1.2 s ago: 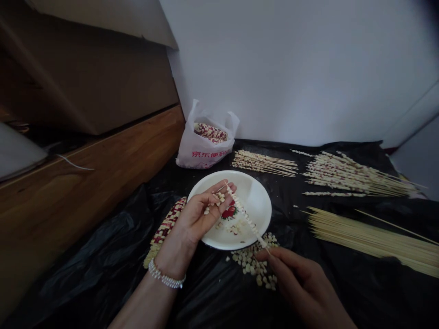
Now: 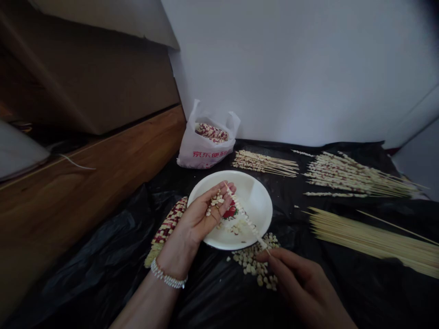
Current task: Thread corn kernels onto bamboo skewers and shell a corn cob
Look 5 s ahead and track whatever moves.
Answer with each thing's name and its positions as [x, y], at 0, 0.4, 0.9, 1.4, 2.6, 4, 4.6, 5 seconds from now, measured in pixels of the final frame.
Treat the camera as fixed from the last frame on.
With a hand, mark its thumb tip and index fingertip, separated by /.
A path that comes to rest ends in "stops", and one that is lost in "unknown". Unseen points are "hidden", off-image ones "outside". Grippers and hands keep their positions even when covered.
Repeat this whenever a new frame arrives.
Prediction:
left hand: [222, 192]/[225, 181] [219, 191]/[225, 181] [223, 191]/[223, 182] [221, 190]/[221, 180] [219, 189]/[220, 181] [223, 188]/[222, 181] [227, 191]/[228, 184] [226, 203]/[229, 181]
right hand: [269, 262]/[253, 258] [268, 260]/[253, 257] [267, 261]/[252, 258] [265, 261]/[253, 267] [266, 260]/[254, 268] [266, 261]/[254, 270] [268, 261]/[252, 262] [269, 259]/[253, 255]

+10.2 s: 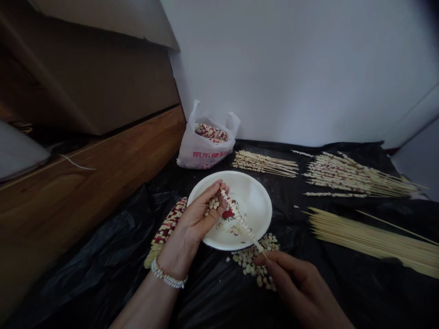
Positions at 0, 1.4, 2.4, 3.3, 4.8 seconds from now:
right hand: [266, 263]/[252, 271] [267, 264]/[250, 261] [265, 264]/[250, 266] [269, 261]/[251, 256] [268, 262]/[251, 257]

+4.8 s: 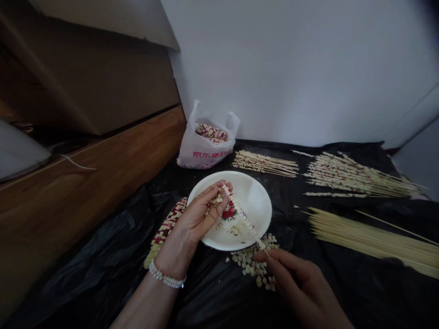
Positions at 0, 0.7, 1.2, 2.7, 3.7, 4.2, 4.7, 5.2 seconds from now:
bamboo skewer threaded with corn kernels: [248, 224] [244, 226] [244, 225] [244, 227] [250, 226] [243, 218] [245, 222] [252, 198]
handful of loose corn kernels: [216, 201] [211, 203] [214, 204] [213, 208] [229, 221] [232, 218] [232, 209] [233, 201]
left hand: [220, 190]/[223, 182] [215, 187]/[216, 181] [218, 188]/[219, 181] [221, 188]/[222, 182] [242, 204]/[246, 199] [237, 192]/[249, 202] [233, 186]/[252, 204] [232, 183]/[243, 179]
right hand: [268, 262]/[251, 256] [266, 265]/[251, 269] [264, 262]/[250, 265] [266, 266]/[250, 262] [267, 257]/[252, 259] [264, 259]/[252, 266] [252, 254]/[242, 271] [261, 229]/[250, 239]

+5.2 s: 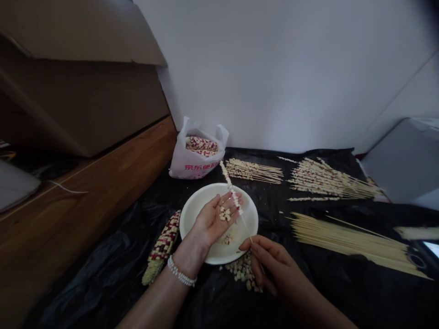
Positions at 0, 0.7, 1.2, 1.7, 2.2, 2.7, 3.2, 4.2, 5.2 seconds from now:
bamboo skewer threaded with corn kernels: [241, 213] [229, 219] [235, 212] [224, 225] [220, 227] [218, 229] [222, 226] [253, 219] [256, 218]
left hand: [223, 197]/[233, 192] [229, 197]/[239, 214] [231, 199]/[246, 208] [215, 188]/[224, 202] [192, 180]/[211, 178] [200, 181]/[203, 192] [198, 185]/[215, 184] [218, 192]/[226, 194] [216, 238]/[222, 243]
right hand: [248, 241]/[239, 251] [234, 248]/[232, 267] [241, 240]/[240, 259] [234, 253]/[230, 275] [233, 256]/[227, 278] [231, 262]/[227, 284] [235, 256]/[230, 276] [258, 236]/[249, 247] [259, 232]/[251, 243]

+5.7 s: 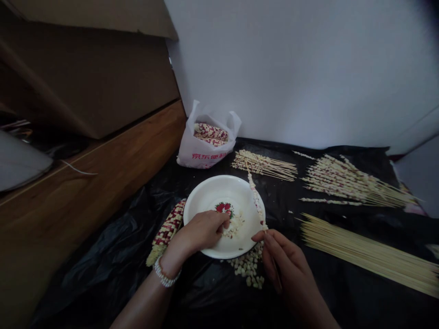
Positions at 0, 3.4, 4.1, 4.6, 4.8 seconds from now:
bamboo skewer threaded with corn kernels: [262, 218] [227, 229] [237, 227] [249, 216] [250, 217]
left hand: [220, 231]/[226, 235] [205, 182]/[210, 182] [220, 213]/[221, 218] [239, 219]/[244, 227] [240, 228]/[245, 227]

